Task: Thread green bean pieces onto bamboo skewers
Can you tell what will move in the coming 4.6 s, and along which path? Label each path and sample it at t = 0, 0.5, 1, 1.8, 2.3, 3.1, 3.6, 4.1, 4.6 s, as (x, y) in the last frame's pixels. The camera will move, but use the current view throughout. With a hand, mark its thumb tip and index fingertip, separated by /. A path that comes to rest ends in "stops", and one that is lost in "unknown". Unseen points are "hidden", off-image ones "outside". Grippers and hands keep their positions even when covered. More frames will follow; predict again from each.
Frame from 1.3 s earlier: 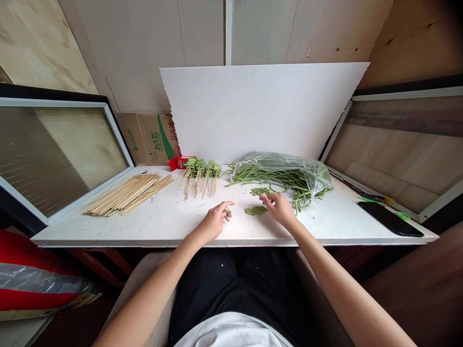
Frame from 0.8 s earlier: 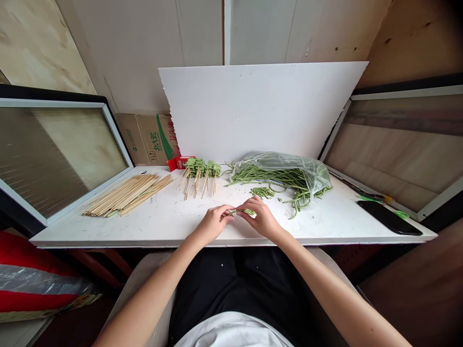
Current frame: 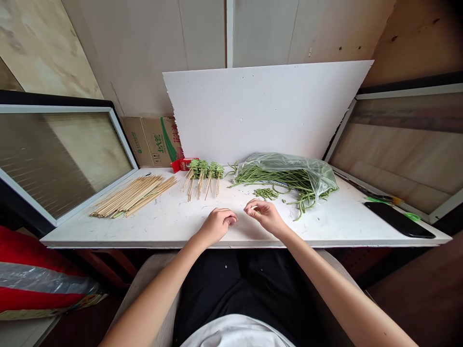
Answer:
green bean piece: hidden hidden hidden (233, 214) (231, 218) (231, 216) (237, 217) (240, 213) (247, 204)
left hand: (232, 218)/(237, 223) (236, 219)/(238, 219) (236, 218)/(239, 218) (238, 215)/(237, 214) (240, 217)/(238, 220) (233, 206)/(232, 211) (238, 213)/(238, 212) (199, 197)/(198, 195) (150, 206)/(149, 206)
right hand: (247, 209)/(247, 212) (268, 196)/(272, 207) (262, 198)/(261, 208) (241, 211)/(239, 209) (243, 214)/(240, 217) (263, 202)/(266, 207) (239, 213)/(239, 218) (241, 212)/(242, 216) (248, 204)/(249, 208)

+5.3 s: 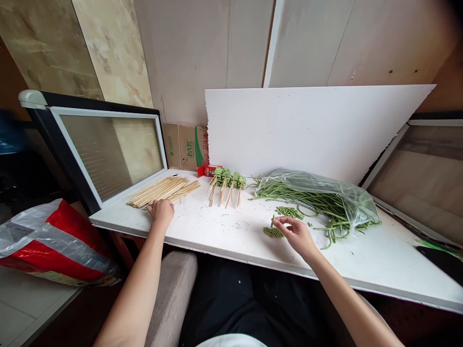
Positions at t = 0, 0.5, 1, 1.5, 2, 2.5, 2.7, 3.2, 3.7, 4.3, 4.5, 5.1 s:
bamboo skewer: hidden hidden hidden (248, 207) (256, 218) stops
green bean piece: (273, 221) (275, 219) (291, 216) (300, 216) (294, 216) stops
left hand: (172, 206)/(173, 208) (169, 206)/(169, 206) (201, 201)/(206, 198) (228, 219)/(230, 222) (232, 225)/(233, 229) stops
right hand: (275, 220)/(274, 225) (276, 219)/(276, 225) (294, 214)/(290, 214) (303, 214)/(296, 215) (300, 217)/(293, 217) (298, 217)/(292, 220) (298, 217)/(291, 220) (297, 217)/(289, 218) stops

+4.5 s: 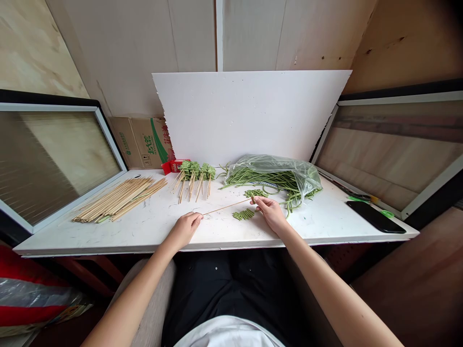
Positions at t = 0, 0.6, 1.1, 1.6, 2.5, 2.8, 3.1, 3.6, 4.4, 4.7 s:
green bean piece: (253, 199) (254, 197) (255, 195) (252, 197) (233, 206) (232, 207) (232, 207) (234, 206) (237, 203) (238, 203)
left hand: (201, 217)/(204, 222) (201, 216)/(204, 219) (194, 217)/(198, 221) (188, 223)/(196, 224) (199, 226)/(206, 226) stops
right hand: (255, 198)/(251, 202) (255, 196)/(251, 200) (257, 194)/(254, 197) (253, 196)/(250, 202) (234, 207)/(233, 211) (233, 208)/(232, 212) (234, 208)/(233, 212) (236, 206)/(235, 212) (239, 203)/(239, 208) (243, 201)/(241, 206)

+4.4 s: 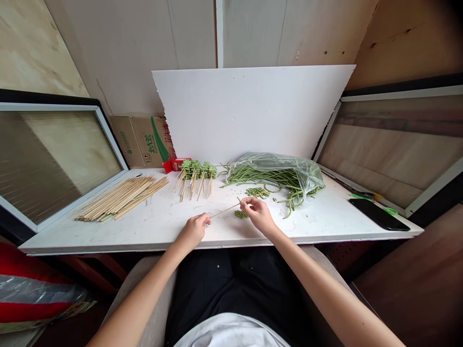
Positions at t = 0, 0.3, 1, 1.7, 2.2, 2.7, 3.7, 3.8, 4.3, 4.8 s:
green bean piece: hidden hidden (260, 208) (261, 194) stops
right hand: (241, 202)/(241, 206) (245, 199)/(243, 204) (261, 207)/(260, 209) (265, 193)/(260, 197) (265, 193)/(262, 198) (264, 193)/(262, 198) (265, 194)/(262, 197) (265, 194)/(262, 198) stops

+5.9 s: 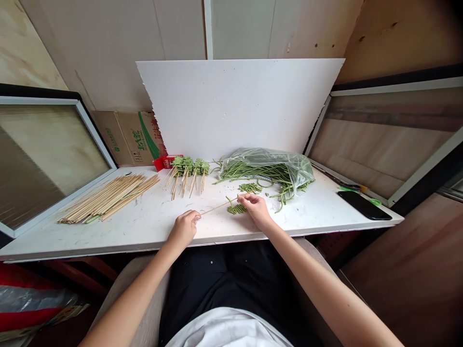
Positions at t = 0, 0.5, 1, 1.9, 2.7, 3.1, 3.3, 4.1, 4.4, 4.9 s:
right hand: (239, 197)/(240, 201) (233, 201)/(235, 204) (247, 199)/(245, 199) (252, 192)/(250, 193) (257, 189)/(254, 190) stops

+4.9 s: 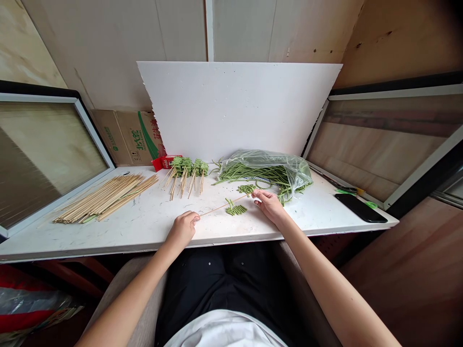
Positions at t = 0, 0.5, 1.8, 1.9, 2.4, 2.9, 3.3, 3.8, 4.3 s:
green bean piece: (253, 194) (252, 194) (234, 198) (234, 197) (232, 195) (232, 195) (232, 195) stops
green bean piece: hidden hidden hidden hidden (243, 206) (244, 201) (253, 191) stops
right hand: (255, 192)/(253, 194) (254, 192)/(252, 194) (236, 198)/(237, 201) (238, 197)/(237, 199) (244, 205)/(246, 209) (245, 203)/(246, 204) (254, 191)/(251, 192) stops

